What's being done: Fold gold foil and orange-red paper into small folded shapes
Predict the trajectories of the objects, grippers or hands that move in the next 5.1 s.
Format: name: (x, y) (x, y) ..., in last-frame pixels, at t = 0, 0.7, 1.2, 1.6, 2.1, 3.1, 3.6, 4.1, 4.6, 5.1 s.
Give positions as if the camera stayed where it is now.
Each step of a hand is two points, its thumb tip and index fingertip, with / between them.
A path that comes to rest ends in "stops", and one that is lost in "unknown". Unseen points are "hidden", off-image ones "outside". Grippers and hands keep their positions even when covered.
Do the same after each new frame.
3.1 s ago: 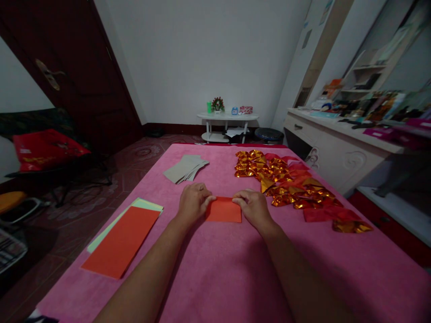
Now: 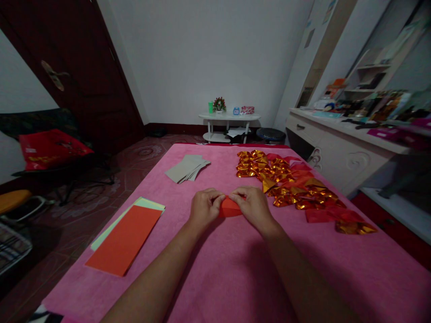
folded orange-red paper: (229, 206) (229, 208) (232, 205) (229, 209) (219, 206) (217, 206) (219, 202) (219, 211) stops
left hand: (223, 197)/(227, 202) (215, 189)/(213, 203) (218, 208)/(220, 187) (219, 196)/(218, 194) (212, 194)/(210, 192) (203, 209)/(212, 204) (211, 210)/(214, 208) (213, 219)/(215, 219) (206, 208)/(204, 215) (204, 213)/(204, 213)
right hand: (232, 195)/(232, 201) (239, 195)/(241, 202) (243, 193)/(244, 199) (238, 191)/(239, 200) (235, 204)/(222, 203) (232, 215)/(225, 208) (230, 211)/(225, 211) (233, 215)/(235, 219) (231, 205)/(236, 214) (232, 212)/(234, 213)

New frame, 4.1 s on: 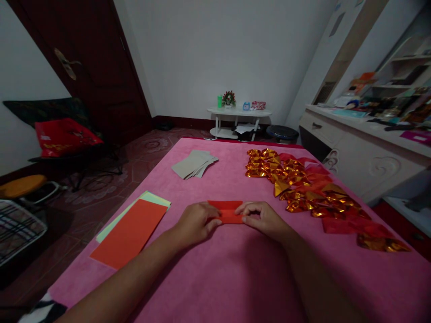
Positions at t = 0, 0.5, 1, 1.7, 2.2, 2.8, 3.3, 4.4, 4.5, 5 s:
folded orange-red paper: (227, 213) (224, 207) (225, 209) (224, 209) (224, 210) (233, 204) (231, 199) stops
left hand: (220, 221)/(222, 221) (213, 208)/(211, 215) (211, 213)/(210, 213) (213, 211)/(208, 203) (216, 211)/(208, 209) (231, 205)/(221, 201) (228, 199)/(228, 199) (225, 206)/(224, 198) (225, 206)/(223, 198) (224, 202)/(223, 202)
right hand: (242, 218)/(244, 223) (241, 207)/(246, 218) (240, 214)/(242, 216) (241, 212)/(240, 205) (235, 212)/(239, 210) (236, 203)/(239, 197) (239, 199)/(246, 191) (236, 204)/(239, 199) (236, 205)/(240, 203) (237, 201)/(236, 200)

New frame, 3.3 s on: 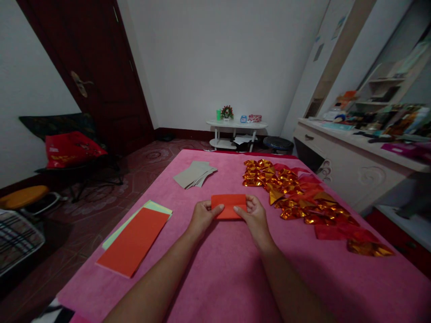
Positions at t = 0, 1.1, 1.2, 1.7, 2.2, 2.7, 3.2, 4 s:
left hand: (226, 206)/(226, 207) (223, 213)/(222, 206) (223, 213)/(222, 206) (222, 210)/(222, 210) (221, 206)/(221, 208) (221, 206)/(221, 208) (218, 204)/(218, 206) (222, 206)/(221, 209)
right hand: (236, 207)/(242, 199) (233, 211)/(236, 206) (233, 212)/(237, 210) (234, 208)/(233, 207) (238, 206)/(236, 206) (239, 207)/(241, 208) (240, 206)/(240, 205) (245, 203)/(247, 207)

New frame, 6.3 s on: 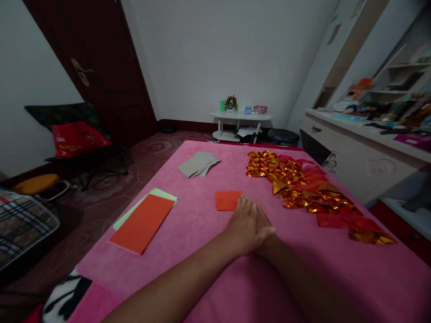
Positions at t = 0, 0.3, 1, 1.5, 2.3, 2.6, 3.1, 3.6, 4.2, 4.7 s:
folded orange-red paper: (229, 200) (229, 200) (229, 200) (229, 200) (232, 205) (229, 210) stops
left hand: (274, 229)/(256, 202) (271, 226)/(249, 199) (229, 226)/(220, 206) (230, 224)/(233, 206) (219, 207)/(223, 207) (220, 215)/(227, 214) (226, 223)/(229, 224) (229, 228)/(236, 222) (232, 223)/(236, 225) (234, 220)/(236, 222)
right hand: (227, 218)/(230, 198) (238, 224)/(233, 205) (236, 220)/(238, 201) (235, 222)/(230, 203) (246, 212)/(235, 207) (239, 222)/(235, 223) (245, 225)/(238, 223) (256, 229)/(243, 221) (246, 223)/(245, 224) (246, 224)/(243, 224)

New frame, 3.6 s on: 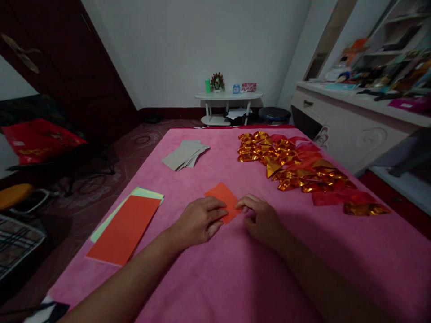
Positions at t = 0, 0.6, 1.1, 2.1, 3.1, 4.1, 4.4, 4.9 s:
folded orange-red paper: (224, 202) (223, 200) (225, 199) (226, 199) (225, 200) (225, 201) (223, 199) (233, 205)
left hand: (222, 222)/(230, 214) (225, 216)/(230, 217) (228, 212)/(230, 214) (226, 210)/(224, 214) (225, 209)/(220, 213) (218, 211)/(222, 211) (223, 213)/(226, 214) (224, 213)/(225, 215)
right hand: (251, 219)/(238, 212) (241, 214)/(239, 215) (241, 214)/(238, 215) (238, 214)/(236, 217) (237, 213)/(237, 217) (242, 220)/(236, 224) (230, 198)/(229, 188) (243, 206)/(239, 197)

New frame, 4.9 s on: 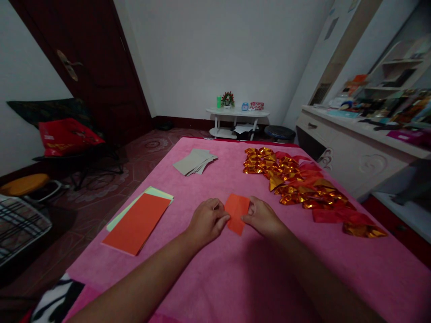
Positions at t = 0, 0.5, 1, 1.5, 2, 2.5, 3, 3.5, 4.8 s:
folded orange-red paper: (236, 213) (238, 211) (237, 212) (237, 213) (235, 210) (235, 209) (235, 209) (235, 209) (247, 232)
left hand: (229, 218)/(229, 220) (230, 221)/(231, 223) (229, 223)/(230, 218) (222, 221)/(231, 222) (218, 225)/(232, 227) (218, 225)/(230, 228) (222, 227)/(234, 227) (227, 230)/(235, 228) (231, 226)/(231, 216)
right hand: (246, 215)/(243, 206) (238, 223)/(229, 222) (246, 234)/(232, 222) (246, 231)/(234, 226) (240, 221)/(240, 227) (242, 221)/(242, 225) (242, 219)/(243, 225) (242, 220)/(241, 224) (245, 217)/(245, 221)

